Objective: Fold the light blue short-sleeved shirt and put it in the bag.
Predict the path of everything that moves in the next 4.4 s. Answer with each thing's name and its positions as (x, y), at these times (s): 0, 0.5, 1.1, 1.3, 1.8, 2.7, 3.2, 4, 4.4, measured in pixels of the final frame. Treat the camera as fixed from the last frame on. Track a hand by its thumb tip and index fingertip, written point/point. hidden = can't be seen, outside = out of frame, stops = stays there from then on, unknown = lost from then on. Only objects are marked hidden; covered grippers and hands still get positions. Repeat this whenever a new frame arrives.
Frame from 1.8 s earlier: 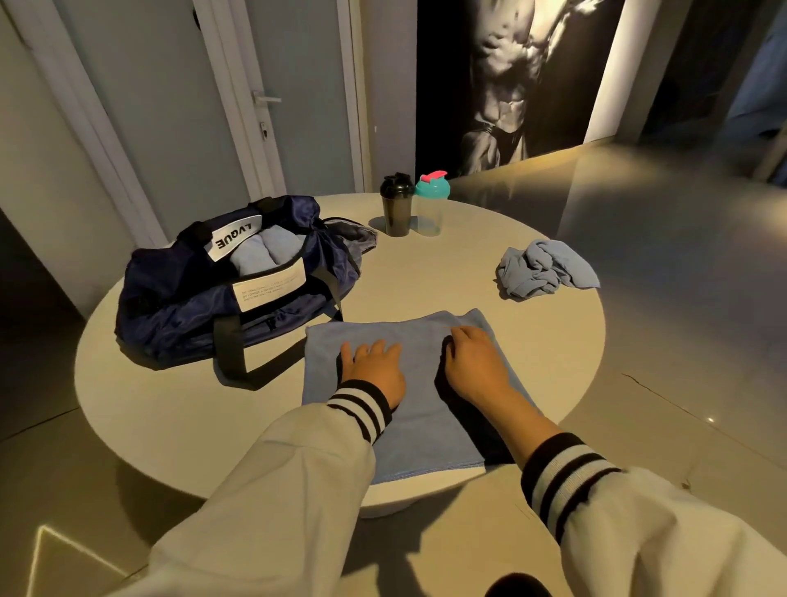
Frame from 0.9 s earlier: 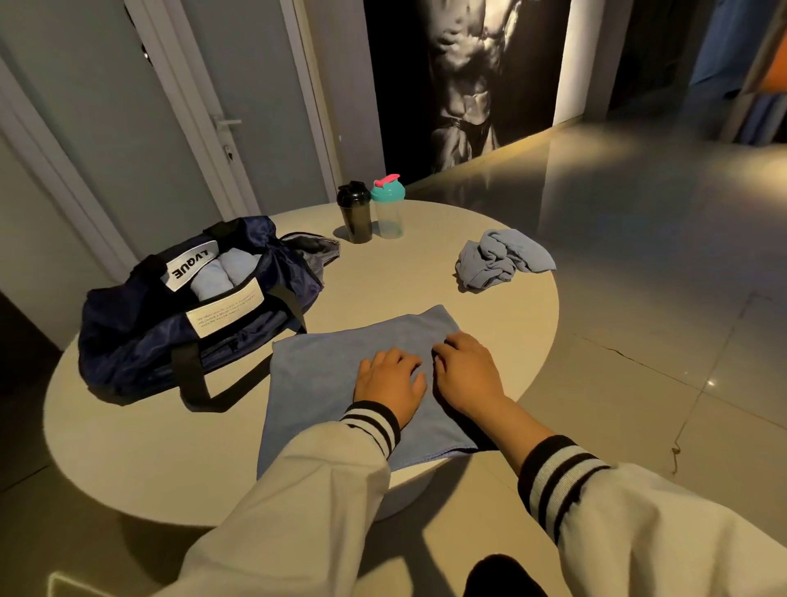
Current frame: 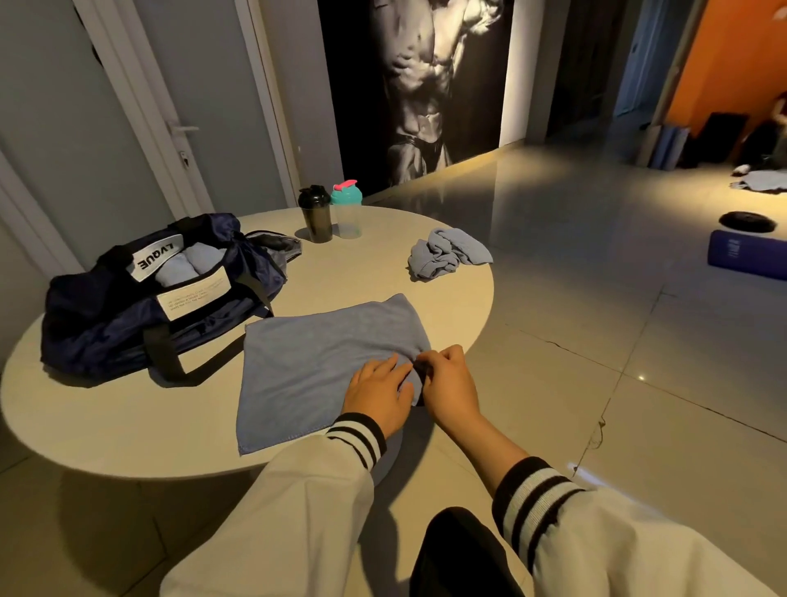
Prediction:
light blue cloth: (330, 369) (297, 353) (281, 367) (280, 367) (279, 375) (299, 378) (297, 378) (292, 386) (282, 395)
left hand: (407, 379)/(405, 359) (274, 362)/(285, 350) (258, 407)/(253, 417) (248, 420)/(245, 418) (251, 428)/(256, 402) (263, 365)/(251, 346) (260, 374)/(258, 351) (296, 460)/(289, 415) (263, 430)/(267, 425)
right hand: (424, 362)/(425, 359) (323, 341)/(302, 322) (277, 417)/(272, 410) (276, 427)/(272, 421) (274, 433)/(272, 427) (274, 387)/(278, 364) (272, 388)/(275, 369) (312, 417)/(312, 402) (307, 457)/(309, 409)

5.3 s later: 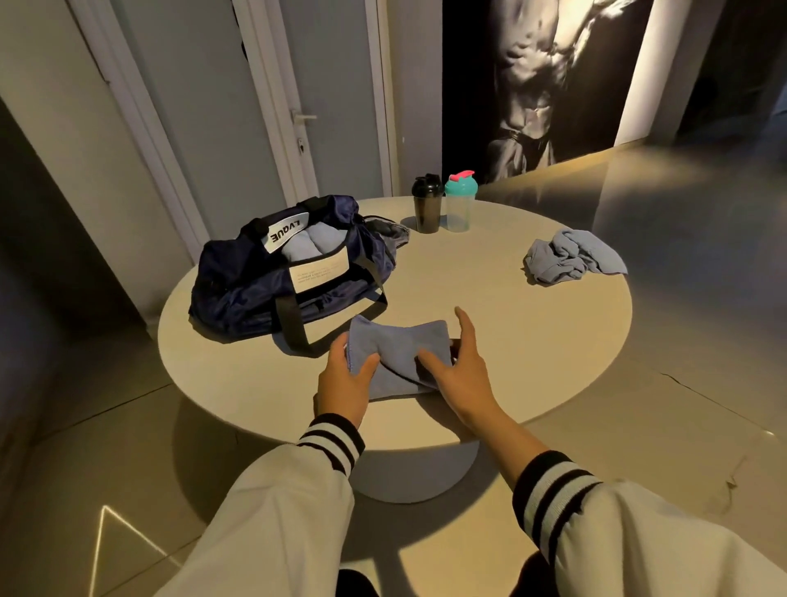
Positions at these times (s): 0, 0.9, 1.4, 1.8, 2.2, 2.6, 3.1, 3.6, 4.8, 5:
light blue cloth: (398, 357) (408, 356) (404, 356) (394, 362) (403, 356) (399, 353) (371, 272) (312, 212) (284, 266) (296, 261)
left hand: (373, 350)/(354, 334) (407, 382)/(399, 362) (391, 369)/(386, 355) (377, 358)/(372, 343) (404, 371)/(407, 342) (391, 353)/(383, 332) (379, 270)/(364, 242) (307, 194)/(302, 173) (285, 251)/(274, 248) (293, 247)/(282, 236)
right hand: (422, 350)/(452, 311) (435, 355)/(438, 350) (419, 387)/(409, 370) (411, 359)/(408, 341) (430, 353)/(420, 345) (425, 349)/(415, 338) (397, 261)/(389, 253) (324, 190)/(315, 182) (302, 255)/(301, 249) (307, 248)/(309, 243)

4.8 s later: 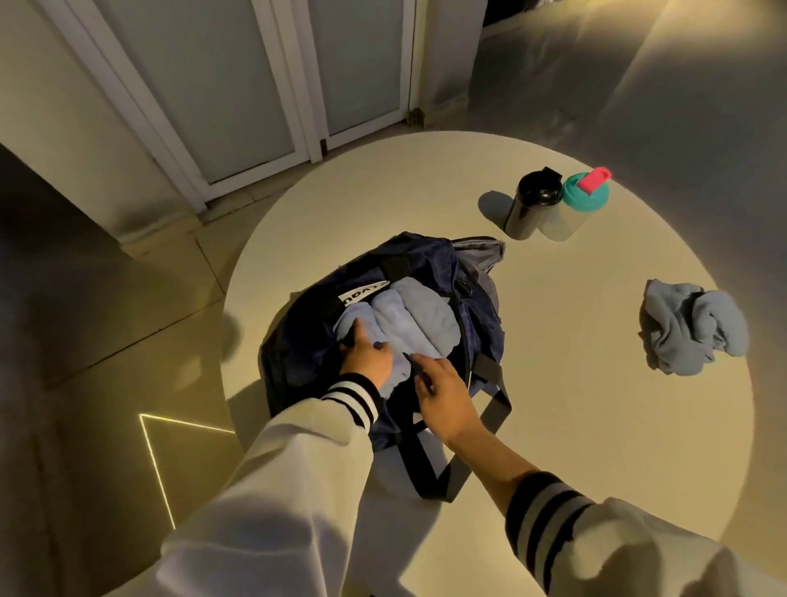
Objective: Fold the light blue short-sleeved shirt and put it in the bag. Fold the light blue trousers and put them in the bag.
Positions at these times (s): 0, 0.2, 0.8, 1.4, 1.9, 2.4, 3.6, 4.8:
light blue cloth: (369, 338) (386, 335) (385, 345) (381, 336) (383, 339) (386, 351) stops
long light blue cloth: (691, 325) (691, 325) (691, 325) (691, 325) (691, 325) (691, 325) (610, 370) (602, 446)
left hand: (383, 343)/(357, 319) (395, 342)/(369, 308) (379, 346)/(368, 297) (390, 380)/(397, 361) (394, 380)/(408, 368) (598, 398)/(605, 377) (587, 416)/(578, 413) (576, 527)/(581, 519)
right hand: (421, 379)/(411, 355) (426, 369)/(420, 347) (412, 377)/(408, 360) (418, 381)/(409, 364) (453, 390)/(442, 378) (655, 426)/(634, 405) (614, 427)/(603, 400) (607, 543)/(591, 513)

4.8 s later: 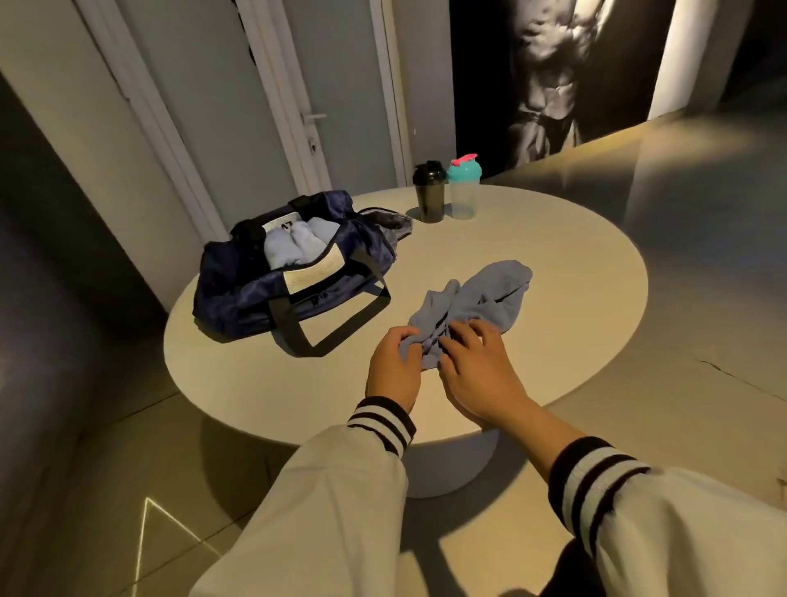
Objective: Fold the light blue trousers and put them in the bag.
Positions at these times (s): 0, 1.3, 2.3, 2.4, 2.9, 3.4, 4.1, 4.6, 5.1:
long light blue cloth: (467, 308) (470, 320) (462, 330) (462, 332) (463, 329) (457, 337) (480, 327) (472, 328) (440, 342)
left hand: (416, 345)/(420, 335) (412, 336)/(396, 322) (423, 336)/(395, 315) (440, 349)/(418, 327) (386, 344)/(388, 342) (357, 370)/(350, 347) (411, 386)/(416, 354) (400, 355)/(399, 343) (341, 347)/(320, 315)
right hand: (443, 351)/(444, 348) (439, 347)/(434, 332) (451, 348)/(445, 342) (443, 352)/(439, 353) (475, 334)/(474, 315) (434, 332)/(450, 304) (420, 354)/(409, 335) (420, 359)/(414, 348) (416, 380)/(407, 358)

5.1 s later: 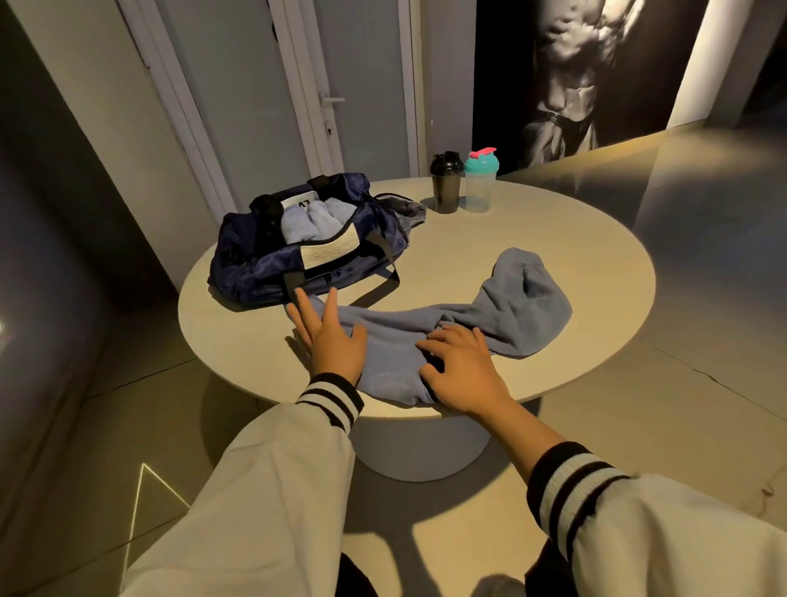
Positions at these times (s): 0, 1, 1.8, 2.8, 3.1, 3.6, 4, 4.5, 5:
long light blue cloth: (449, 327) (440, 335) (429, 346) (447, 347) (448, 350) (433, 339) (433, 337) (431, 344) (426, 344)
left hand: (354, 325)/(336, 292) (381, 369)/(389, 357) (368, 375)/(369, 370) (461, 344)/(464, 361) (472, 355)/(476, 371) (485, 342)/(483, 332) (479, 353)/(473, 338) (487, 370)/(491, 332) (515, 317)/(516, 332)
right hand: (425, 361)/(417, 340) (419, 362)/(412, 362) (452, 348)/(454, 344) (506, 347)/(499, 352) (497, 341)/(495, 351) (502, 327)/(500, 328) (498, 341)/(494, 339) (547, 338)/(557, 328) (516, 312)/(509, 298)

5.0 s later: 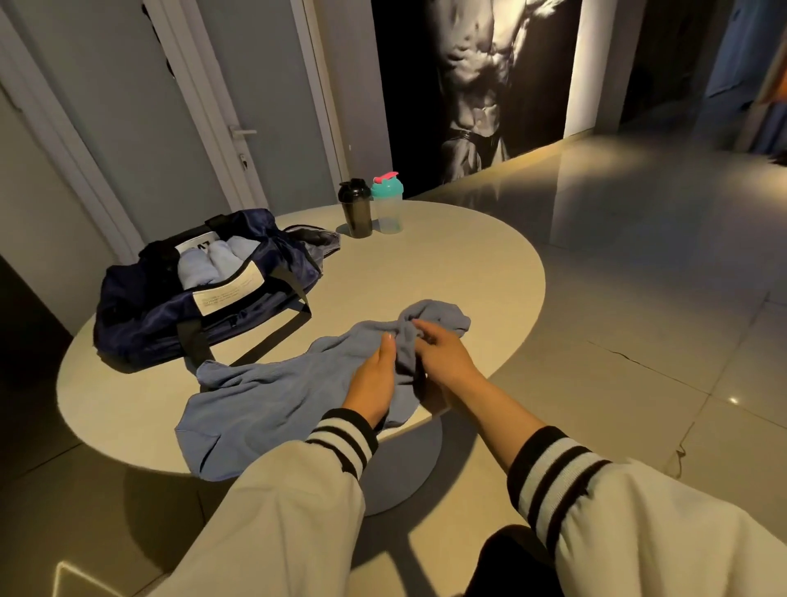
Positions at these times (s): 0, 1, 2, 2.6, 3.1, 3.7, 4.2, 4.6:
long light blue cloth: (330, 382) (364, 354) (369, 357) (386, 355) (387, 359) (379, 362) stops
left hand: (410, 342)/(418, 354) (419, 336)/(407, 316) (407, 340)/(408, 330) (308, 383)/(294, 367) (263, 386)/(266, 382) (256, 389)/(258, 372) (244, 410)/(246, 383) (240, 404)/(244, 382)
right hand: (415, 335)/(409, 321) (457, 326)/(465, 303) (470, 353)/(462, 339) (354, 373)/(350, 354) (297, 386)/(308, 374) (278, 393)/(300, 361) (262, 418)/(296, 372) (303, 384)/(327, 357)

